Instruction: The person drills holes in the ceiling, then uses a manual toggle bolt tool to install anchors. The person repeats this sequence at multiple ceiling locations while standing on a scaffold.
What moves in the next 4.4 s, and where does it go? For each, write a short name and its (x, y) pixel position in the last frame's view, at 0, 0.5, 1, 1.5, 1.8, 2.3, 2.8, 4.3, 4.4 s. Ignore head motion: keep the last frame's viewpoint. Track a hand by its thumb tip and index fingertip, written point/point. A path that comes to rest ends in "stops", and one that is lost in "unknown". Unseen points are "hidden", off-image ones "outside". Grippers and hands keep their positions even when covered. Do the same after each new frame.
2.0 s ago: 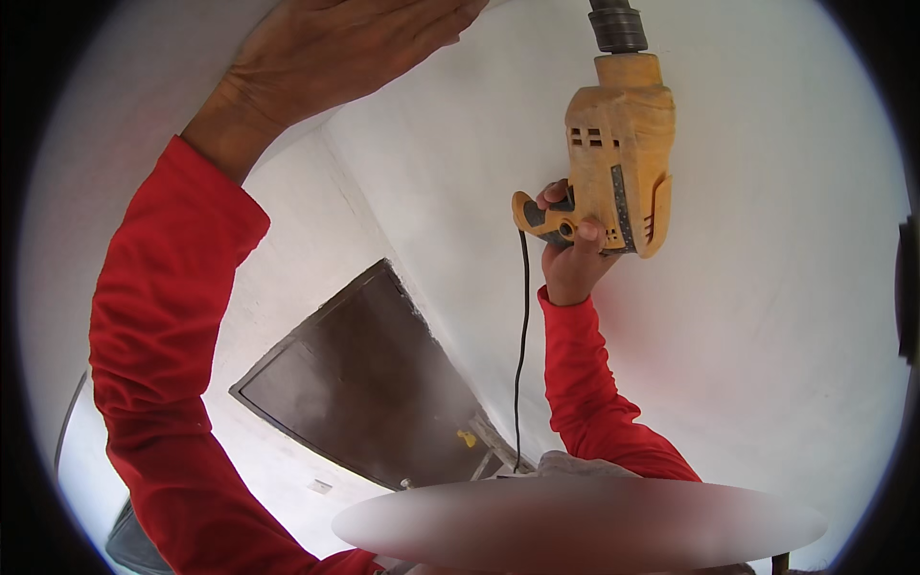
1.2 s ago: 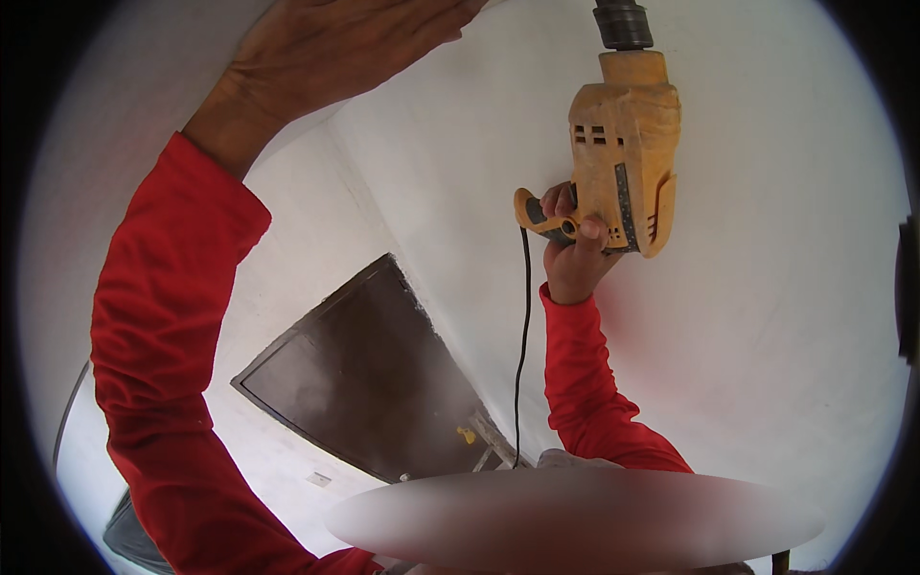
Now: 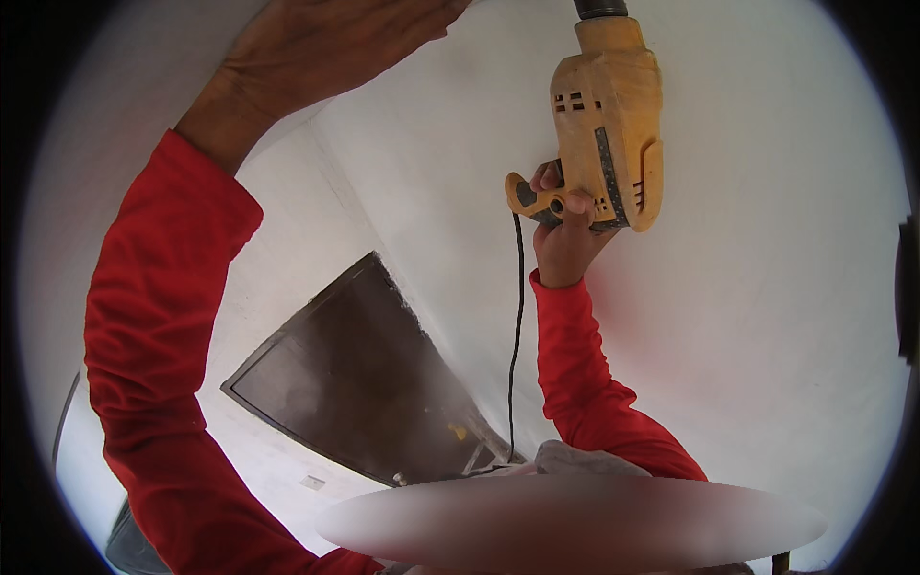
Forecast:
yellow corded power drill: (604, 122) (607, 140) (624, 253) (709, 301) (677, 291) (623, 284) (530, 192) (503, 151) (502, 151)
left hand: (446, 8)/outside (452, 10)/outside (444, 33)/outside (611, 498)/(681, 454) outside (659, 559)/(666, 541) (391, 136)/(395, 103) (365, 81)/(400, 41) (364, 81)/(399, 43)
right hand: (622, 198)/(575, 166) (621, 207)/(575, 163) (612, 334)/(603, 270) (695, 370)/(663, 330) (681, 360)/(647, 304) (646, 335)/(600, 300) (533, 233)/(500, 215) (498, 193)/(478, 171) (497, 194)/(478, 171)

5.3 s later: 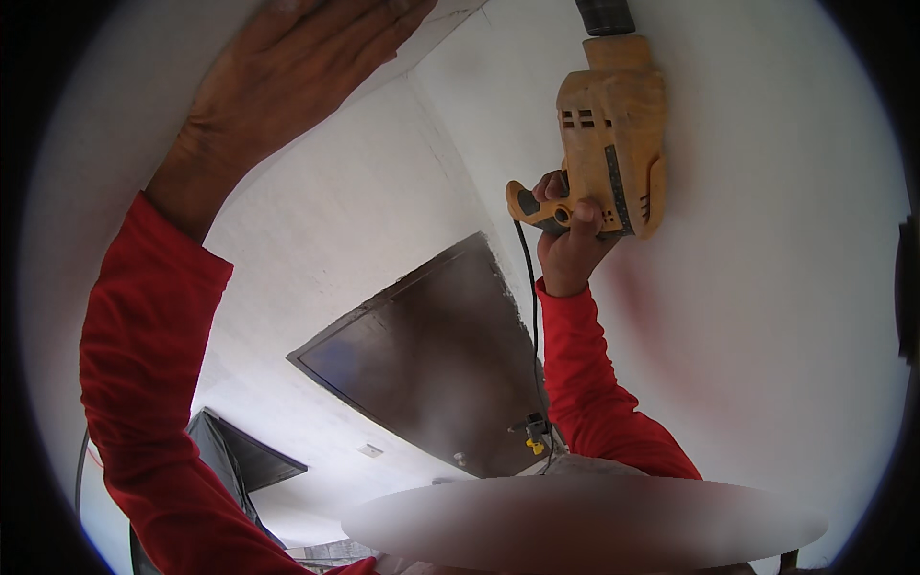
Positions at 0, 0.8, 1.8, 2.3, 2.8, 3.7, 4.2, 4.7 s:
yellow corded power drill: (609, 135) (618, 124) (631, 140) (632, 117) (639, 113) (621, 278) (612, 378) (622, 476)
left hand: (389, 25)/outside (411, 8)/outside (395, 17)/outside (422, 18)/outside unknown
right hand: (611, 200)/(580, 163) (628, 182)/(588, 150) (589, 200)/(609, 157) (625, 183)/(611, 151) (586, 167)/(630, 136) (626, 342)/(602, 297) (628, 409)/(612, 395) (637, 503)/(633, 482)

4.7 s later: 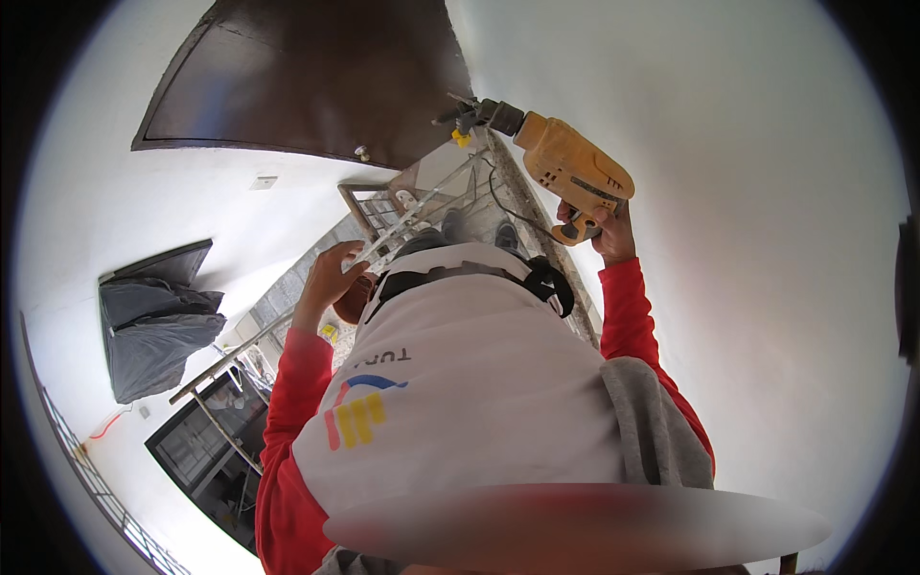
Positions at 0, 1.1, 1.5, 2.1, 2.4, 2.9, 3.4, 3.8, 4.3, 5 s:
yellow corded power drill: (572, 165) (512, 411) (495, 401) (516, 399) (528, 390) hidden hidden hidden (587, 385) (587, 385)
black hand riveter with yellow grips: (463, 125) (444, 165) (445, 171) (438, 164) (436, 158) (364, 202) (478, 213) (510, 235) (544, 255) (524, 381)
left hand: (366, 261)/(361, 241) (459, 136)/(453, 106) (460, 133)/(451, 104) (459, 134)/(450, 114) (457, 134)/(451, 116) (449, 139)/(453, 101) (366, 247)/(372, 237) (374, 268)/(374, 260) (369, 262)/(368, 254) (510, 193)/(517, 177)
right hand: (594, 210)/(581, 174) (497, 416)/(517, 401) (481, 413)/(500, 396) (490, 408)/(506, 379) (502, 411)/(518, 373) (464, 231)/(505, 169) (498, 220)/(508, 203) (520, 236)/(532, 220) (541, 236)/(554, 225) (532, 251)/(545, 224)

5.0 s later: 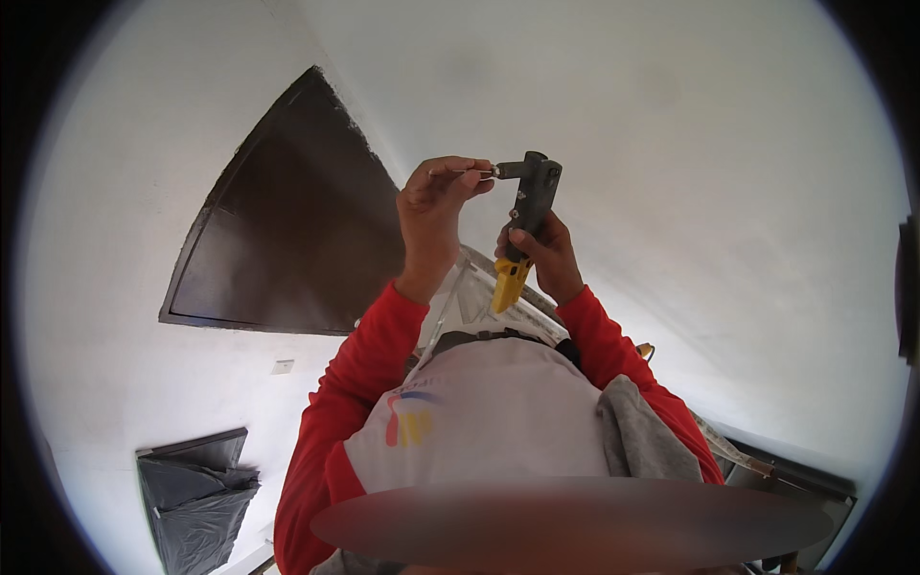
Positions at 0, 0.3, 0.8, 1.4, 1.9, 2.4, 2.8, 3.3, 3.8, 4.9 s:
black hand riveter with yellow grips: (526, 223) (529, 228) (531, 232) (582, 130) (756, 77) hidden hidden hidden hidden hidden
small silver rivet: (483, 174) (490, 175) (504, 177) (614, 47) hidden hidden hidden hidden hidden hidden
left hand: (471, 174)/(469, 162) (481, 178)/(481, 167) (500, 181)/(508, 154) (519, 168)/(502, 141) (675, 60)/(642, 20) unknown
right hand: (515, 231)/(515, 217) (518, 234)/(516, 221) (524, 236)/(519, 222) (561, 147)/(568, 118) (803, 132)/(773, 41) unknown

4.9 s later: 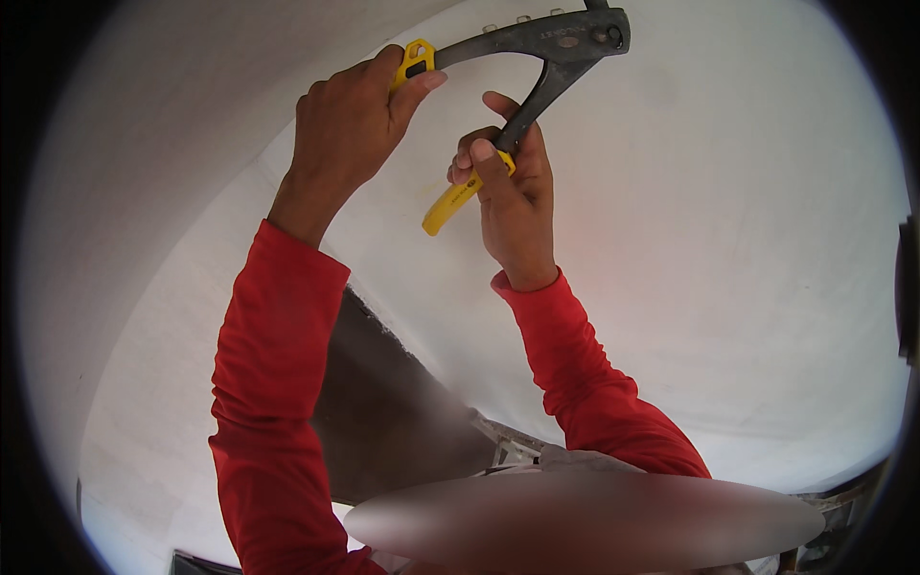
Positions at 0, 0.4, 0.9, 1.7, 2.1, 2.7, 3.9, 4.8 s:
black hand riveter with yellow grips: (525, 55) (509, 54) (500, 70) (490, 54) (491, 58) (468, 58) stops
left hand: (440, 76)/(392, 75) (423, 76)/(383, 72) (422, 149)/(394, 70) (426, 84)/(385, 75) (402, 86)/(363, 85) (427, 159)/(370, 65) (409, 81)/(375, 73) (415, 154)/(370, 60)
right hand: (488, 130)/(488, 98) (500, 66)/(459, 28) (507, 63)/(460, 43) (453, 41)/(437, 39) (477, 150)/(462, 117) (463, 56)/(423, 40) (441, 76)/(427, 63) (464, 51)/(420, 40)

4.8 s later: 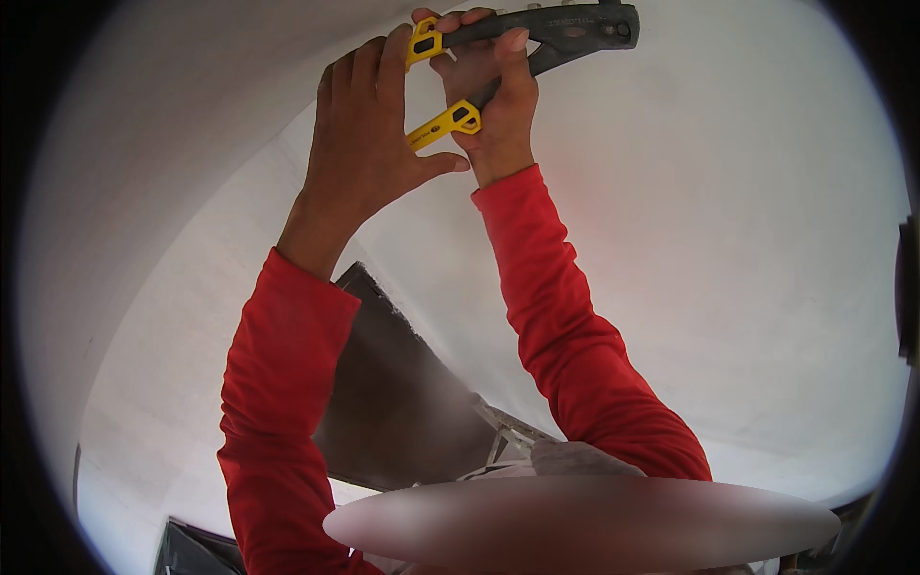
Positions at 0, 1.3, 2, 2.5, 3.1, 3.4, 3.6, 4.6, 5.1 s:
black hand riveter with yellow grips: (523, 39) (561, 276) (526, 296) (459, 339) (475, 377) (479, 385) (476, 389) (457, 380) (466, 373)
left hand: (449, 135)/(411, 33) outside (483, 340)/(471, 334) (433, 369)/(423, 361) (414, 453)/(415, 445) (443, 516)/(444, 514) (448, 524)/(447, 524) (408, 373)/(408, 365) (407, 367)/(409, 358)
right hand: (517, 33)/(468, 16) (528, 276)/(528, 286) (495, 302)/(493, 311) (445, 364)/(444, 347) (475, 362)/(471, 360) (478, 371)/(475, 367) (473, 379)/(470, 374) (445, 382)/(452, 377) (450, 380)/(460, 370)

